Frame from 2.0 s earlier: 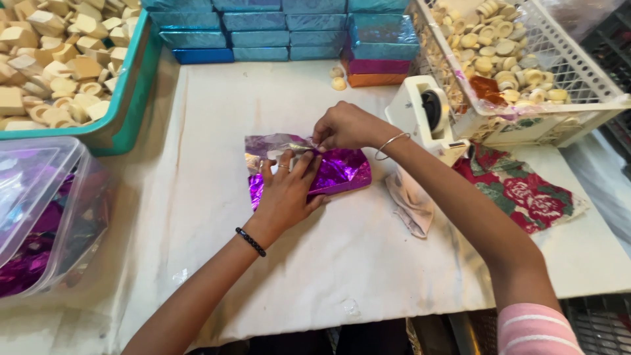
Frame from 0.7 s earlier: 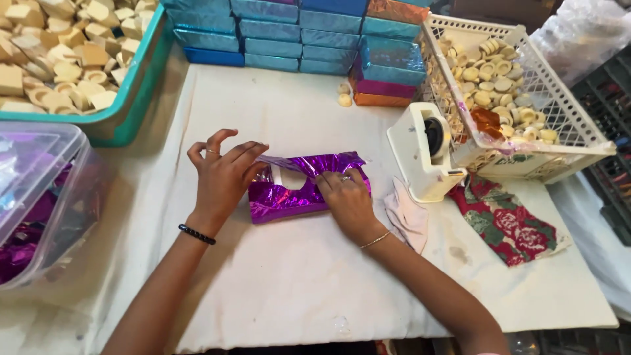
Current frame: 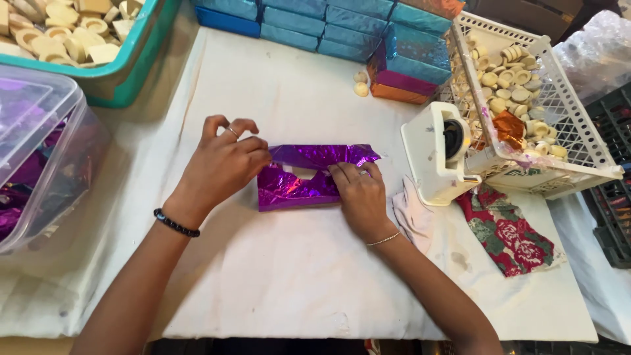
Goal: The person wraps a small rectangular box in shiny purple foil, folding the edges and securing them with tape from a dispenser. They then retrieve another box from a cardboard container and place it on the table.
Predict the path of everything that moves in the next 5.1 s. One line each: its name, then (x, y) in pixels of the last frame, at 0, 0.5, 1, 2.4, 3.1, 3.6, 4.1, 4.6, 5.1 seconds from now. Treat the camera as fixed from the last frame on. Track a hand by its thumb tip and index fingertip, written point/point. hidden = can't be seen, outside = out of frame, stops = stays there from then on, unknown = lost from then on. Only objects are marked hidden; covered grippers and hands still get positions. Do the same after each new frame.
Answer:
box wrapped in shiny purple foil: (315, 178) (313, 173) (314, 173) (315, 173) (316, 172) (325, 175) (325, 172) stops
left hand: (265, 160)/(261, 160) (323, 206)/(314, 150) (323, 205)/(313, 171) (327, 205)/(316, 169) (327, 204)/(316, 171) (332, 206)/(322, 172) (330, 203)/(322, 170) (330, 201)/(321, 170) (328, 198)/(320, 169)
right hand: (343, 181)/(332, 166) (336, 181)/(329, 166) (342, 173)/(345, 161) (352, 180)/(333, 165) (370, 185)/(342, 182) (482, 160)/(482, 155) (477, 163)/(466, 172) (478, 161)/(464, 171) (470, 166)/(465, 165)

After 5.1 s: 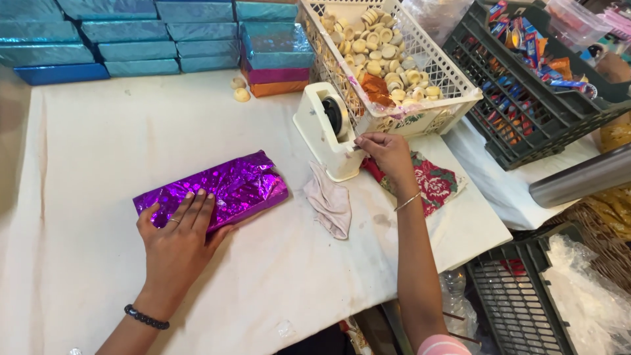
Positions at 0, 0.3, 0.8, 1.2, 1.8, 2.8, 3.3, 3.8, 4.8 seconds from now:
right hand: (361, 140)/(358, 140) (361, 141)/(359, 140) (361, 141)/(359, 141) (366, 143)/(361, 145) (366, 150)/(362, 152) (362, 153)/(359, 155) (360, 155)/(358, 155) (360, 155)/(360, 154) (380, 155)/(382, 154)

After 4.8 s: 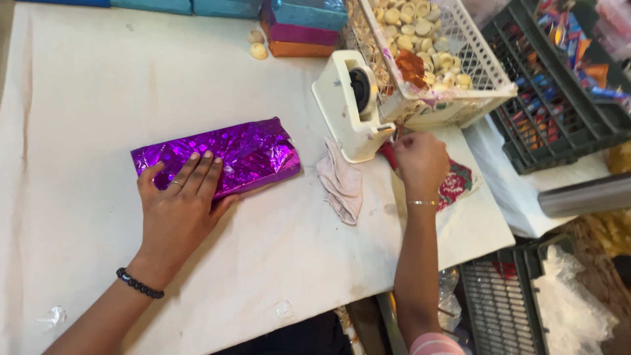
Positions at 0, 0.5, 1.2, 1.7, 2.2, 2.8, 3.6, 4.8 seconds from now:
box wrapped in shiny purple foil: (218, 161) (214, 164) (217, 166) (215, 167) (219, 165) (234, 167) (235, 149) (241, 159)
left hand: (236, 194)/(215, 161) (234, 198)/(211, 162) (234, 203)/(212, 168) (232, 201)/(210, 169) (235, 198)/(214, 167) (196, 187)/(191, 154) (208, 175)/(188, 141) (226, 130)/(229, 125)
right hand: (400, 142)/(402, 142) (296, 153)/(297, 148) (226, 141)/(225, 112) (231, 157)/(227, 115) (239, 161)/(231, 124) (242, 142)/(266, 146) (266, 158)/(267, 141) (250, 137)/(252, 118)

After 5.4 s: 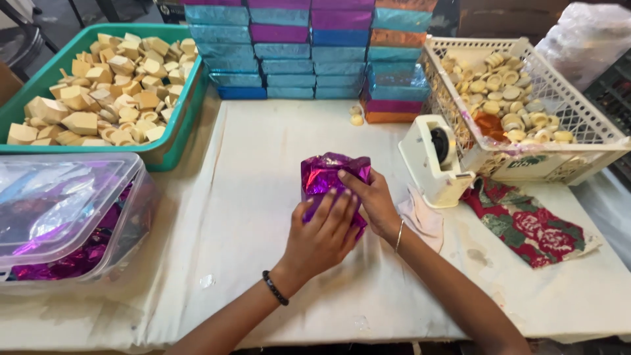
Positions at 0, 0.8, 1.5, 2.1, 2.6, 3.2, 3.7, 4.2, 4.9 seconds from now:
box wrapped in shiny purple foil: (334, 195) (330, 200) (325, 198) (330, 196) (332, 202) (326, 201) stops
left hand: (350, 219)/(348, 195) (361, 211)/(351, 177) (350, 206)/(339, 181) (336, 197)/(321, 178) (315, 178)/(306, 176) (309, 179)/(300, 158) (307, 181)/(312, 173) (314, 182)/(312, 176) (313, 188)/(316, 175)
right hand: (344, 175)/(341, 174) (382, 191)/(365, 172) (383, 181)/(364, 151) (353, 176)/(348, 182) (348, 179)/(342, 183) (345, 176)/(337, 156) (350, 181)/(338, 174) stops

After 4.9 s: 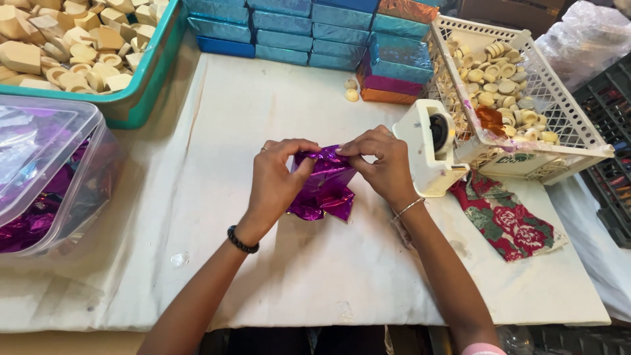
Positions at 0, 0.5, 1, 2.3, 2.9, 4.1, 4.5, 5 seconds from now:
box wrapped in shiny purple foil: (324, 181) (324, 182) (329, 181) (324, 180) (319, 181) (304, 156) (312, 157) (314, 158)
left hand: (313, 163)/(317, 149) (319, 182)/(317, 162) (320, 180)/(313, 170) (317, 179)/(310, 169) (316, 182)/(311, 173) (311, 177)/(271, 144) (306, 192)/(288, 154) (299, 192)/(295, 178)
right hand: (350, 158)/(342, 151) (364, 160)/(348, 157) (484, 158)/(472, 155) (450, 182)/(456, 185) (338, 163)/(346, 171) (345, 180)/(354, 159) (340, 180)/(348, 174) (345, 188)/(347, 176)

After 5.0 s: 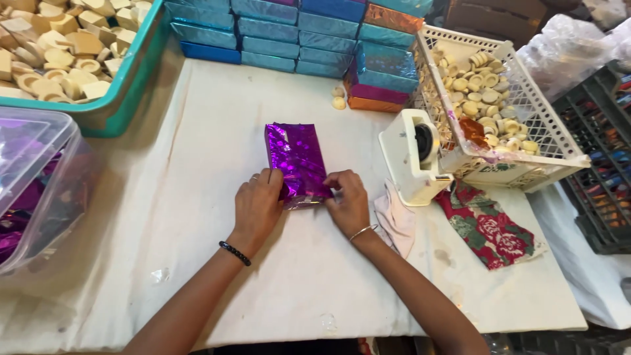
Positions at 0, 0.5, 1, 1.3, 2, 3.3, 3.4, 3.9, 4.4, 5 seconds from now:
left hand: (281, 197)/(277, 183) (284, 198)/(287, 194) (287, 196)/(286, 195) (284, 197)/(284, 197) (282, 205)/(287, 199) (266, 187)/(284, 186) (261, 199)/(280, 204) (283, 199)/(289, 199) (293, 193)/(299, 170) (293, 196)/(299, 176)
right hand: (327, 193)/(329, 181) (329, 197)/(322, 189) (329, 197)/(320, 192) (325, 199)/(320, 194) (332, 207)/(325, 206) (309, 196)/(311, 176) (308, 196)/(311, 176) (309, 196)/(311, 176) (308, 210)/(307, 196) (347, 199)/(318, 197)

